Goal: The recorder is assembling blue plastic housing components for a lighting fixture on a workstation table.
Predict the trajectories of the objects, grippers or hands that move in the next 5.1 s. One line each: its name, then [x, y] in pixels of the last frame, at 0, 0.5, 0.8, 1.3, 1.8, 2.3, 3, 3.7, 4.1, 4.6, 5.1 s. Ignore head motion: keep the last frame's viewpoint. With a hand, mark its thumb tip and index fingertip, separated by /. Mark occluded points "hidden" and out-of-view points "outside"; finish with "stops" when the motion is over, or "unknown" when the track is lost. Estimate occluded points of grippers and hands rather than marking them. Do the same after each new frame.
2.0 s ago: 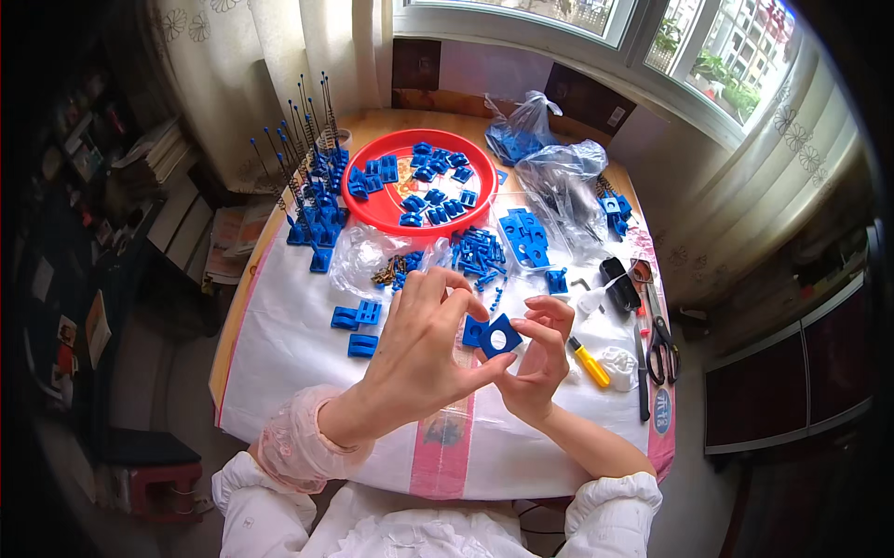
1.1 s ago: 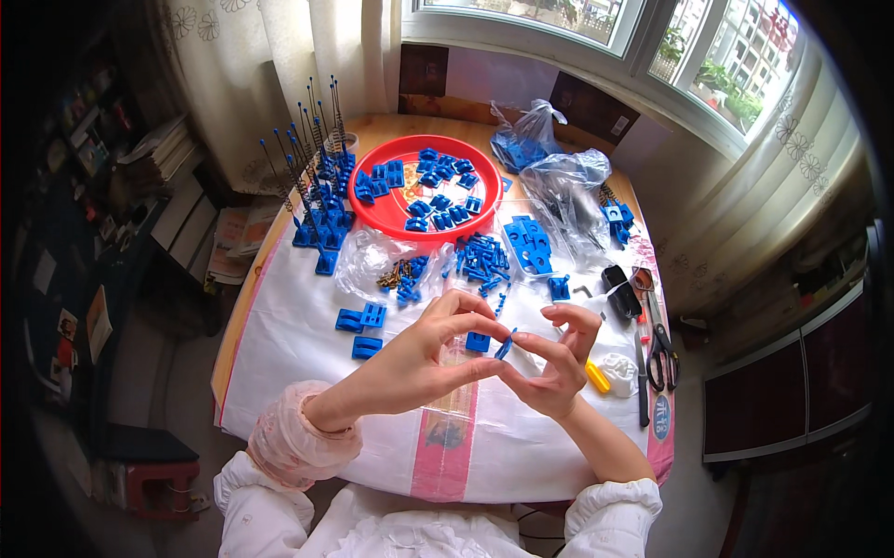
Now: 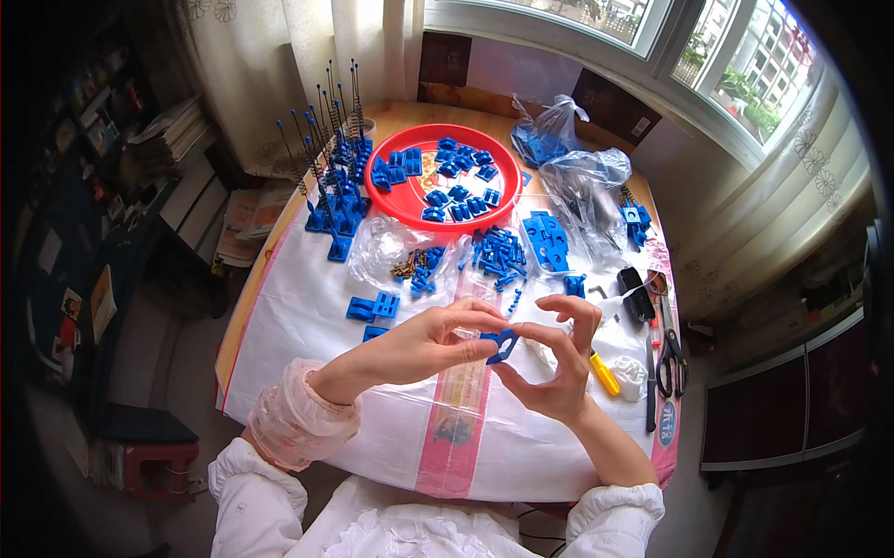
blue square plate with round hole: [501, 345] [508, 340] [514, 332] [516, 331] [520, 330] [517, 331] [514, 332] [498, 346] [496, 352] [500, 348] [484, 358]
blue slotted plastic housing base: hidden [441, 338] [443, 349] [441, 346] [439, 350] [450, 343] [443, 351] [459, 358] [462, 359] [459, 348] [467, 358]
left hand: [491, 346]/[509, 335] [442, 344]/[430, 334] [446, 337]/[440, 341] [459, 345]/[462, 344] [437, 324]/[463, 339] [444, 331]/[468, 321] [458, 358]/[465, 343] [453, 348]/[477, 334] [455, 359]/[473, 344] [450, 345]/[471, 328] [457, 359]/[478, 351]
right hand: [499, 361]/[516, 330] [501, 359]/[521, 323] [509, 353]/[529, 316] stops

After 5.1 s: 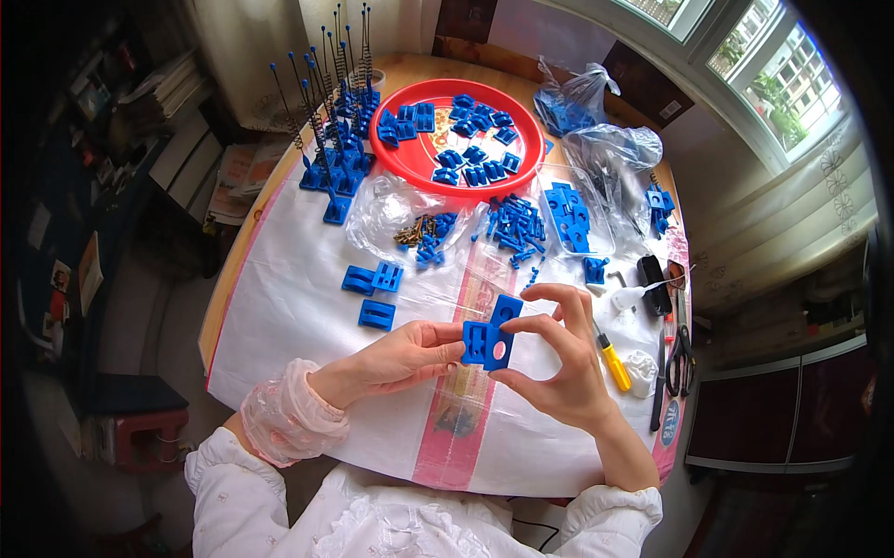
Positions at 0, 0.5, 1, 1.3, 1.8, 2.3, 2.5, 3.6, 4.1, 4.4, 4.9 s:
left hand: [467, 345]/[488, 335] [470, 353]/[493, 345] [471, 355]/[494, 348] [473, 358]/[494, 348] stops

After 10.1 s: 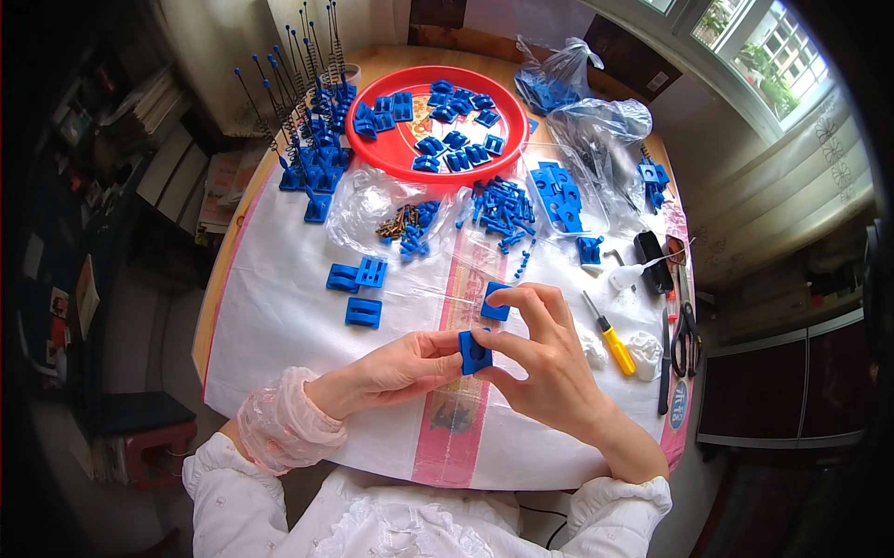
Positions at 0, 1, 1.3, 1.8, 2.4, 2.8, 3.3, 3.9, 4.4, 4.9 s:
left hand: [465, 360]/[486, 343] [465, 363]/[484, 346] [465, 363]/[485, 346] [465, 364]/[484, 347] [464, 362]/[486, 348] [466, 362]/[486, 348] [465, 360]/[487, 347] [461, 340]/[484, 338] stops

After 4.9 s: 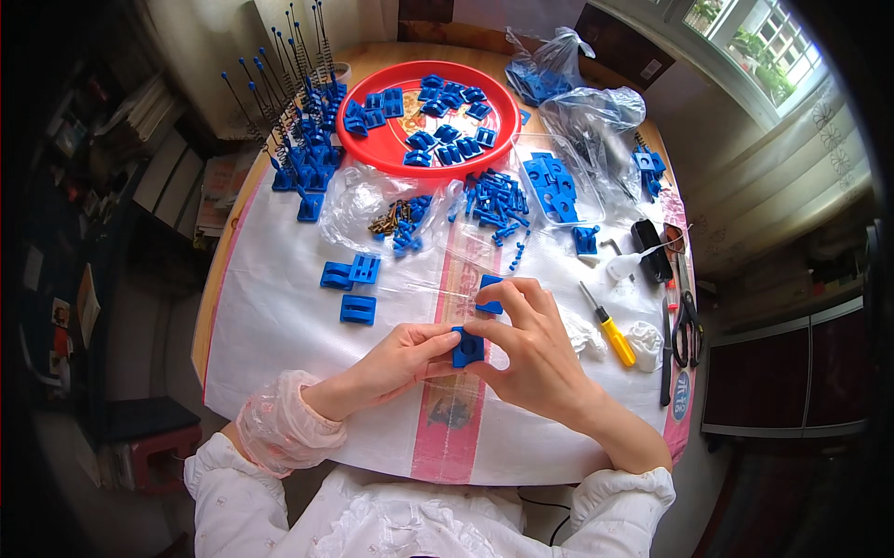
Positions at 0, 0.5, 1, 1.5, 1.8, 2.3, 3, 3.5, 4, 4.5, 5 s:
left hand: [454, 333]/[478, 335] [454, 335]/[476, 333] [455, 336]/[477, 333] [451, 325]/[470, 323] [451, 325]/[472, 316] [459, 341]/[482, 334] [464, 339]/[490, 334] [469, 362]/[491, 343] [469, 367]/[492, 343] stops
right hand: [485, 359]/[474, 333] [483, 361]/[472, 334] [480, 365]/[471, 330] [539, 279]/[551, 280] [486, 325]/[480, 307] [478, 352]/[469, 340] [483, 348]/[477, 340] [484, 351]/[478, 343] [485, 351]/[477, 345] [486, 348]/[480, 351] [484, 348]/[481, 356]

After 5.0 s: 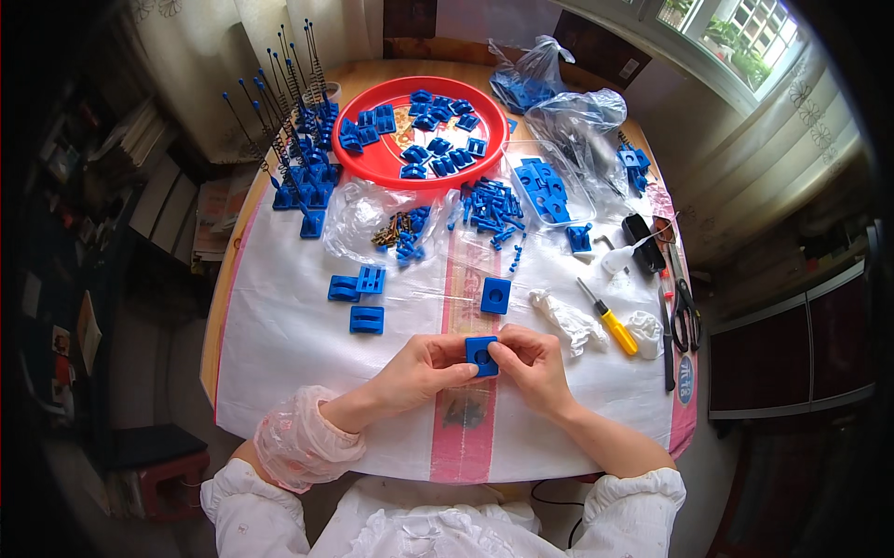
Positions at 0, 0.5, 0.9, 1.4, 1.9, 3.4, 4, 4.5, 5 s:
left hand: [477, 371]/[497, 347] [477, 371]/[496, 346] [478, 372]/[496, 344] [474, 373]/[494, 344] [472, 377]/[492, 344] [475, 377]/[499, 345] [473, 364]/[493, 338] [475, 366]/[495, 331] [471, 353]/[491, 333]

